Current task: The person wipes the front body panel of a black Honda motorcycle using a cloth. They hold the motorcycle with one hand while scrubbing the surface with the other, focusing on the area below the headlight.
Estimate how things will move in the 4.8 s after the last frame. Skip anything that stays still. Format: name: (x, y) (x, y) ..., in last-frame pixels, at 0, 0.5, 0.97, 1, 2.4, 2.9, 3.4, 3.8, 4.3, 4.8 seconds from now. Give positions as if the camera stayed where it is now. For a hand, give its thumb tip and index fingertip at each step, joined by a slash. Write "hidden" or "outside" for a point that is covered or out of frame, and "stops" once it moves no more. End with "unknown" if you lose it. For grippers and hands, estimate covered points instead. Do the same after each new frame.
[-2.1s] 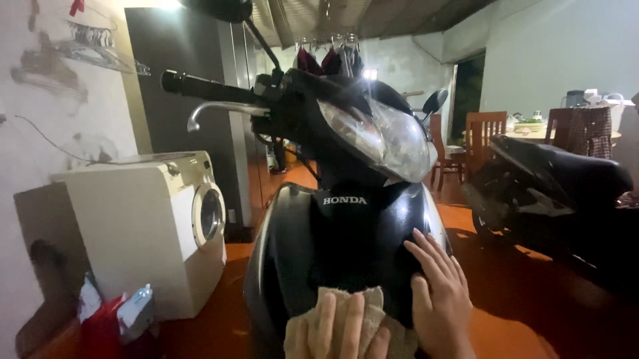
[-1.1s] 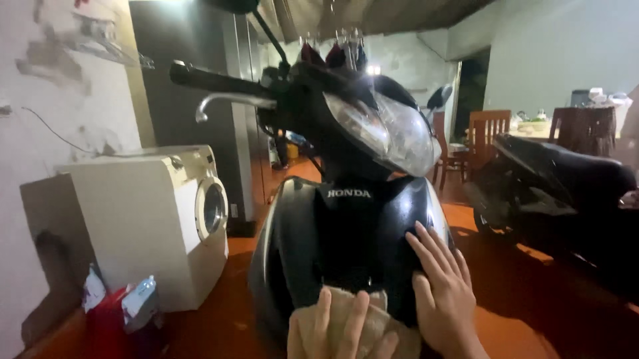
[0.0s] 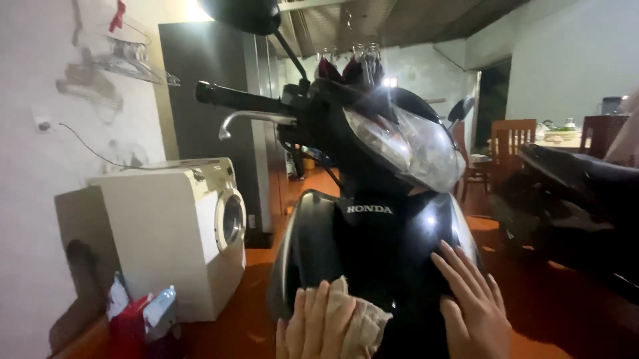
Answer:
beige cleaning cloth: (337, 321) (313, 280) (298, 220) (298, 221) (312, 274) (316, 258) (314, 286) (315, 259) (326, 269) (336, 264)
left hand: (355, 311)/(342, 289) (333, 281)/(314, 244) (302, 205)/(306, 200) (301, 207)/(307, 202) (339, 270)/(316, 236) (340, 254)/(320, 223) (333, 287)/(320, 248) (341, 258)/(323, 228) (357, 269)/(341, 232) (366, 267)/(343, 227)

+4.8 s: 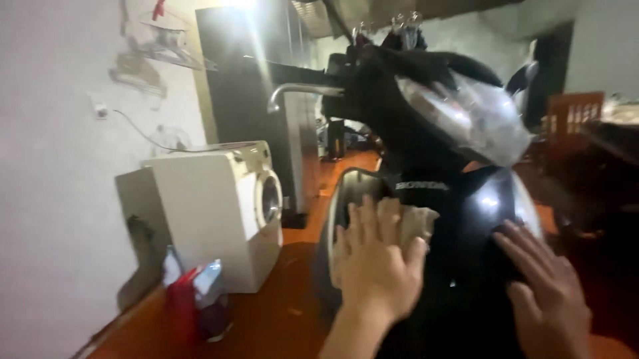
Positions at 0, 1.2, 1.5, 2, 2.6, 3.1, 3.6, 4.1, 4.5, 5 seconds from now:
beige cleaning cloth: (389, 239) (376, 240) (396, 255) (428, 239) (430, 298) (370, 247) (350, 193) (380, 247) (389, 254) (396, 269)
left hand: (422, 243)/(395, 202) (407, 241)/(383, 201) (421, 259)/(403, 216) (477, 252)/(463, 208) (469, 305)/(473, 257) (397, 244)/(372, 204) (362, 181)/(352, 171) (402, 248)/(393, 211) (406, 266)/(397, 227) (424, 299)/(416, 246)
right hand: (514, 287)/(496, 238) (510, 282)/(491, 234) (505, 285)/(489, 234) (518, 273)/(501, 231) (527, 272)/(502, 236) (524, 268)/(499, 232) (513, 275)/(494, 233) (518, 275)/(499, 231) (515, 277)/(502, 233) (509, 281)/(500, 234)

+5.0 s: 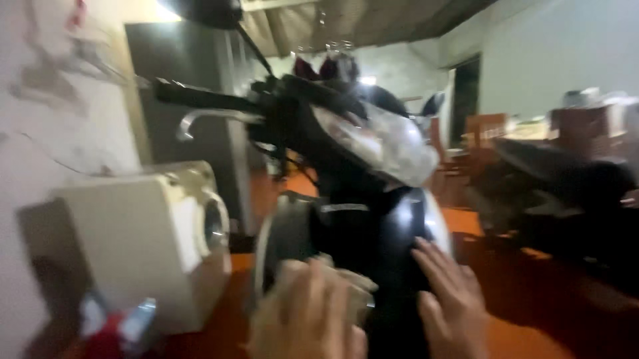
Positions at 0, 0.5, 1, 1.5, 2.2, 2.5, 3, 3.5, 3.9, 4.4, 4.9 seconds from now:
beige cleaning cloth: (321, 297) (331, 299) (343, 304) (342, 303) (355, 280) (297, 252) (342, 330) (322, 298) (275, 233) (276, 239) (376, 215)
left hand: (350, 324)/(338, 272) (356, 299)/(345, 256) (383, 303)/(393, 270) (367, 315)/(371, 264) (404, 282)/(397, 250) (320, 257)/(309, 223) (373, 322)/(367, 279) (349, 294)/(337, 252) (298, 222)/(286, 205) (302, 224)/(291, 210) (411, 220)/(410, 197)
right hand: (424, 295)/(414, 251) (417, 291)/(406, 247) (422, 288)/(407, 247) (429, 282)/(410, 247) (435, 289)/(417, 247) (430, 283)/(413, 242) (429, 286)/(412, 246) (426, 288)/(412, 245) (422, 292)/(409, 246) (421, 288)/(407, 244) (437, 285)/(449, 253)

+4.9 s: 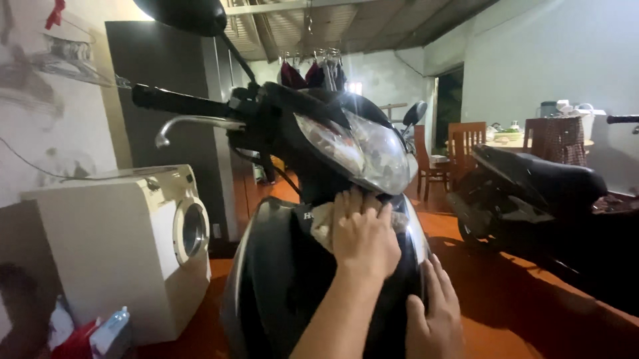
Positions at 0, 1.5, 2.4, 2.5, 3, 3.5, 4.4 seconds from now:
beige cleaning cloth: (354, 223) (304, 298) (300, 341) (298, 334) (310, 336) (306, 322) (296, 339)
left hand: (387, 229)/(387, 206) (328, 309)/(333, 268) (334, 347)/(325, 285) (331, 333)/(325, 280) (339, 346)/(338, 285) (334, 324)/(332, 277) (330, 354)/(325, 286)
right hand: (413, 292)/(425, 261) (409, 293)/(411, 256) (406, 291)/(401, 254) (404, 292)/(399, 255) (406, 291)/(402, 255) stops

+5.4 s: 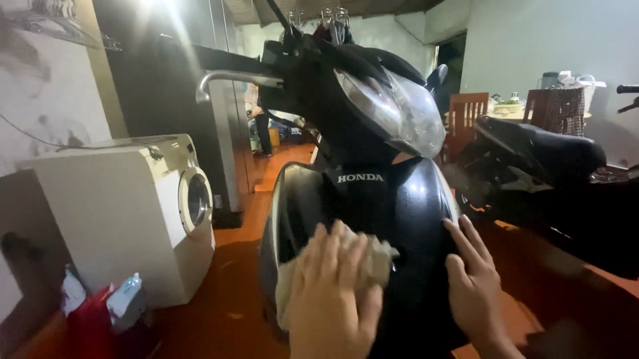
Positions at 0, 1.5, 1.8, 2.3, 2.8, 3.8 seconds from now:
beige cleaning cloth: (335, 269) (282, 195) (304, 291) (274, 217) (281, 227) (325, 285)
left hand: (377, 284)/(364, 232) (296, 179)/(285, 168) (322, 280)/(298, 253) (287, 198)/(288, 195) (301, 201)/(291, 197) (345, 267)/(325, 244)
right hand: (455, 258)/(447, 224) (410, 272)/(398, 222) (409, 273)/(399, 223) (407, 271)/(394, 222) (406, 269)/(396, 220) (407, 277)/(392, 224)

